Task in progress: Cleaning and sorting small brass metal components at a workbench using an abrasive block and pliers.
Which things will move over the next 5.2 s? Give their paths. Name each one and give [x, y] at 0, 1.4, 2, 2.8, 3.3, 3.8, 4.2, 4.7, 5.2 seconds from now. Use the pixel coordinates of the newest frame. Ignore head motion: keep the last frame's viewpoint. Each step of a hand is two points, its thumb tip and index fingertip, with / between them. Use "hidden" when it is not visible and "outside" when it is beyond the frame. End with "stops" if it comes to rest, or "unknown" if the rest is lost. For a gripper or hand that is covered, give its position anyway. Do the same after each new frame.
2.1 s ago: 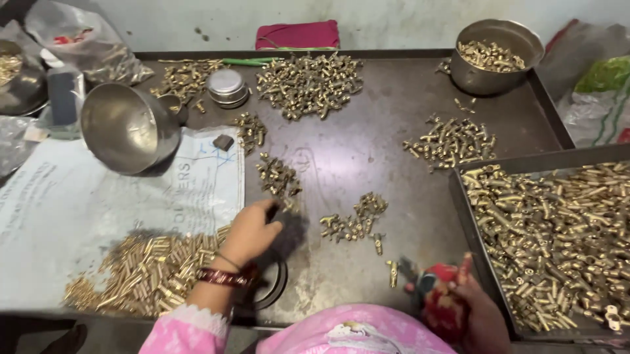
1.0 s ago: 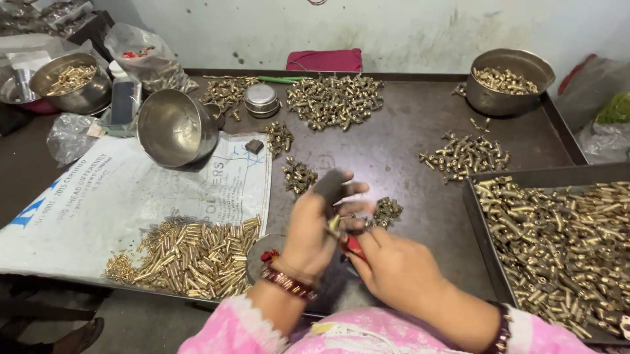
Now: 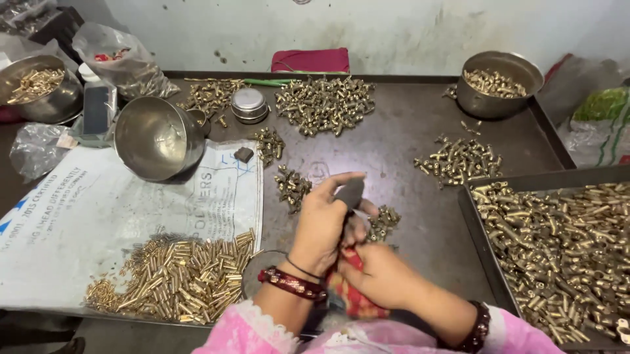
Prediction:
red cloth-wrapped hand tool: [352, 283] [378, 275] [431, 254] [421, 248] [430, 277] [433, 282] [412, 287] [416, 279] [443, 270]
small brass sleeve: hidden hidden hidden hidden hidden [369, 296] [379, 272] [393, 269] hidden
left hand: [349, 191]/[360, 173] [364, 226]/[375, 212] [276, 239]/[287, 225] [355, 239]/[360, 238] [403, 262]/[400, 265] [381, 250]/[390, 235] [353, 233]/[364, 227] [368, 242]/[384, 235] [356, 248]/[361, 234]
right hand: [344, 266]/[347, 264] [372, 258]/[370, 258] [418, 243]/[405, 234] [420, 247]/[416, 229] [421, 260]/[416, 251] [419, 261]/[408, 250] [396, 278]/[390, 264] [401, 273]/[406, 263] [426, 264]/[430, 253]

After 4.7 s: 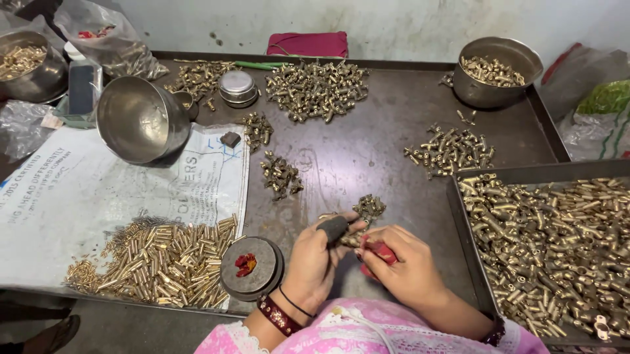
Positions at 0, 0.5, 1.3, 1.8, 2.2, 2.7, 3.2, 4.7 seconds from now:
red cloth-wrapped hand tool: [378, 258] [410, 251] [421, 290] [432, 299] [433, 318] [387, 295] [333, 276] [335, 311]
small brass pin fitting: hidden hidden hidden hidden hidden [300, 247] [311, 270] hidden
left hand: [335, 221]/[352, 215] [329, 228]/[335, 215] [295, 167]/[300, 153] [323, 221]/[325, 214] [264, 245]/[268, 228] [298, 257]/[305, 240] [322, 227]/[339, 206] [324, 215]/[339, 194]
right hand: [365, 252]/[369, 242] [393, 245]/[399, 234] [413, 281]/[410, 279] [428, 304]/[419, 284] [436, 325]/[417, 295] [370, 290]/[358, 268] [338, 288]/[340, 264] [315, 290]/[316, 267]

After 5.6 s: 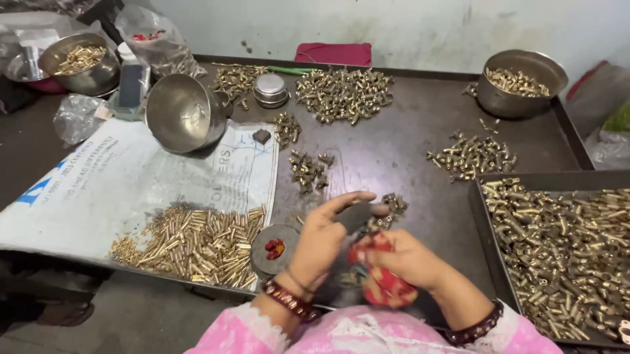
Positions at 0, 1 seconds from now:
red cloth-wrapped hand tool: [382, 273] [398, 281]
left hand: [353, 218]/[368, 193] [299, 216]/[298, 216]
right hand: [367, 255]/[361, 260] [389, 275]/[379, 271]

